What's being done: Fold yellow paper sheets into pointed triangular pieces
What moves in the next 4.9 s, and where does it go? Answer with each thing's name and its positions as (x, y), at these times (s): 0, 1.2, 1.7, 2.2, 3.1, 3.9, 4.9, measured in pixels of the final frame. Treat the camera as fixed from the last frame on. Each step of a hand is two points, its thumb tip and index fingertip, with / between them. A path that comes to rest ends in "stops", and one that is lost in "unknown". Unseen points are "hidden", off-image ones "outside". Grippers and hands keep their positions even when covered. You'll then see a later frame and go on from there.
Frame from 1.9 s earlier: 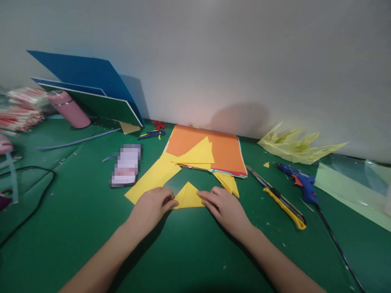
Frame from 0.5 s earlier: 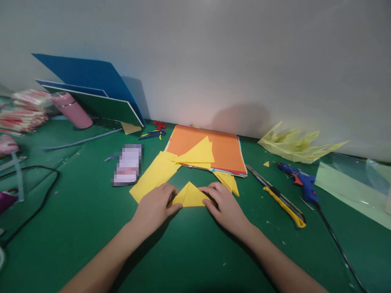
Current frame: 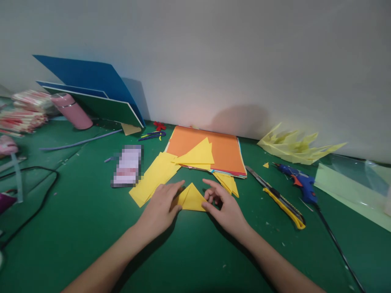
folded yellow paper triangle: (192, 199) (207, 191) (205, 197) (206, 197) (195, 192) (191, 200) (193, 205)
left hand: (177, 204)/(185, 185) (182, 197)/(182, 200) (174, 194)/(176, 195) (176, 193)/(177, 193) (184, 196)/(180, 195) (190, 208)/(185, 210) (186, 204)/(186, 199)
right hand: (204, 201)/(200, 181) (209, 191)/(208, 190) (204, 203)/(203, 203) (209, 193)/(209, 204) (204, 199)/(208, 206) (198, 206)/(203, 212) (205, 204)/(195, 192)

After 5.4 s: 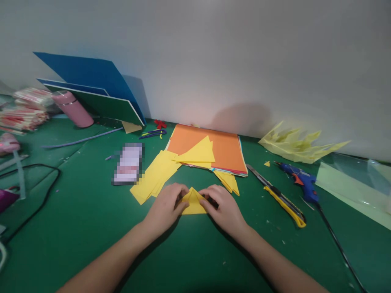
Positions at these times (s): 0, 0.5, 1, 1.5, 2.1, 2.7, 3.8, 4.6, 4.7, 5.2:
folded yellow paper triangle: (193, 203) (194, 202) (193, 202) (194, 202) (193, 202) (193, 200) (191, 201) (212, 211) (212, 209) (222, 188)
bunch of folded yellow paper pieces: (229, 181) (229, 181) (229, 181) (229, 181) (229, 181) (229, 181) (229, 181) (234, 189) (234, 187) (231, 174)
left hand: (185, 202)/(187, 197) (186, 197)/(186, 201) (186, 201)/(187, 208) (182, 203)/(185, 208) (184, 207)/(186, 213) (186, 214)/(194, 214) (180, 206)/(185, 214) (224, 184)/(238, 189) (226, 183)/(232, 188) (220, 170)/(235, 172)
right hand: (202, 199)/(197, 197) (202, 197)/(200, 200) (205, 202)/(198, 207) (203, 205)/(199, 211) (202, 206)/(199, 211) (203, 206)/(199, 212) (194, 215)/(191, 203) (205, 233)/(210, 208) (206, 231)/(209, 208) (210, 195)/(217, 183)

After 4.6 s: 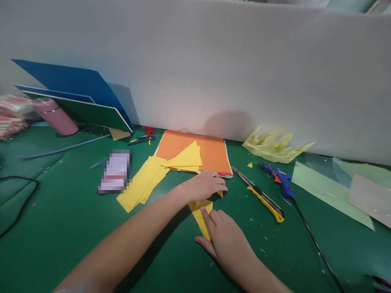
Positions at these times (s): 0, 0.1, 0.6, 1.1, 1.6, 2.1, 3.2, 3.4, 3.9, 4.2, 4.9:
folded yellow paper triangle: (202, 215) (201, 213) (210, 192) (217, 192) (211, 184) hidden hidden hidden hidden hidden hidden
yellow square paper sheet: (188, 157) (188, 157) (188, 157) (188, 157) (189, 157) (187, 160) (187, 194) (191, 194) (181, 191) (179, 212) (173, 212)
bunch of folded yellow paper pieces: (220, 191) (219, 190) (215, 177) (215, 183) (210, 183) stops
left hand: (212, 188)/(225, 192) (213, 187)/(219, 191) (207, 174)/(221, 175) (210, 190)/(217, 193) (178, 170)/(183, 156) (179, 175)/(184, 166) (195, 229)/(178, 227) (189, 215)/(181, 215) (158, 201)/(162, 197) (157, 207)/(172, 187) (171, 198)/(170, 193)
right hand: (195, 238)/(199, 212) (195, 236)/(198, 212) (199, 200)/(206, 187) (214, 198)/(223, 197) (213, 196)/(208, 192) (212, 200)/(204, 192) (195, 205)/(198, 181) (201, 200)/(205, 179) (202, 196)/(202, 180) (200, 204)/(211, 178) (200, 210)/(184, 209)

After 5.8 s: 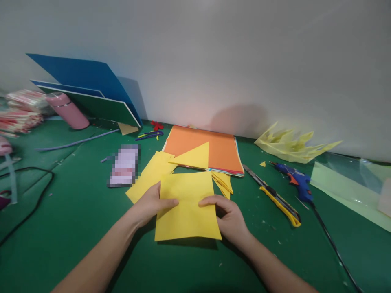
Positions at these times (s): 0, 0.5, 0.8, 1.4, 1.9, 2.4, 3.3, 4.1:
yellow square paper sheet: (187, 206) (187, 209) (188, 205) (190, 198) (190, 214) (204, 205) (206, 203) (203, 207)
left hand: (184, 202)/(180, 187) (185, 207)/(180, 186) (182, 211)/(180, 182) (183, 203)/(191, 198) (187, 208)/(184, 203) (199, 206)/(193, 210) (196, 208)/(192, 206) (194, 207)/(189, 203)
right hand: (202, 211)/(199, 207) (196, 219)/(193, 214) (199, 215)/(198, 210) (208, 199)/(202, 201) (202, 206)/(207, 214) (203, 204)/(199, 199) (202, 201)/(200, 199) (197, 206)/(195, 205)

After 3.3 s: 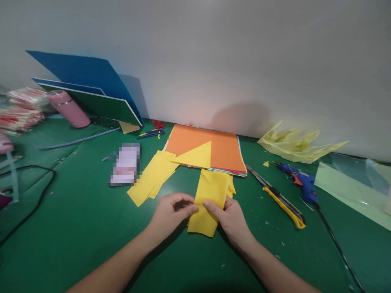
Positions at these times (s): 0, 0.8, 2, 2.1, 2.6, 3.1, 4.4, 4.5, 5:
yellow square paper sheet: (208, 203) (205, 207) (192, 206) (190, 203) (187, 200) (196, 199) (190, 204) stops
left hand: (198, 208)/(194, 206) (196, 207)/(191, 202) (185, 202)/(189, 186) (181, 198)/(185, 183) (181, 203)/(185, 180) (188, 206)/(190, 178) (181, 208)/(188, 184) (181, 208)/(187, 186) (183, 201)/(178, 195)
right hand: (204, 201)/(202, 199) (200, 206)/(197, 205) (208, 197)/(213, 176) (204, 203)/(199, 186) (195, 218)/(182, 213) (201, 203)/(207, 179) (196, 214)/(184, 206) stops

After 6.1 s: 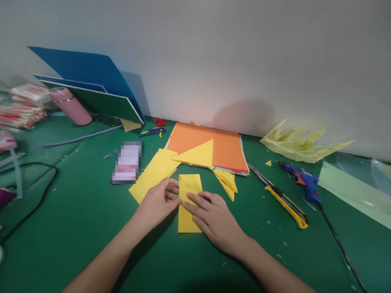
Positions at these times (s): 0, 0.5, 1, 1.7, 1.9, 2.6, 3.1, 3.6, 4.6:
left hand: (178, 198)/(178, 187) (175, 197)/(180, 183) (176, 195)/(183, 190) (178, 200)/(185, 190) (177, 200)/(185, 192) (182, 208)/(187, 192) stops
right hand: (194, 215)/(182, 205) (193, 215)/(181, 205) (193, 216)/(181, 206) (193, 216)/(181, 206) (192, 216)/(181, 206) (191, 222)/(193, 191) (193, 225)/(195, 185) (202, 232)/(199, 217) (201, 191)/(195, 182)

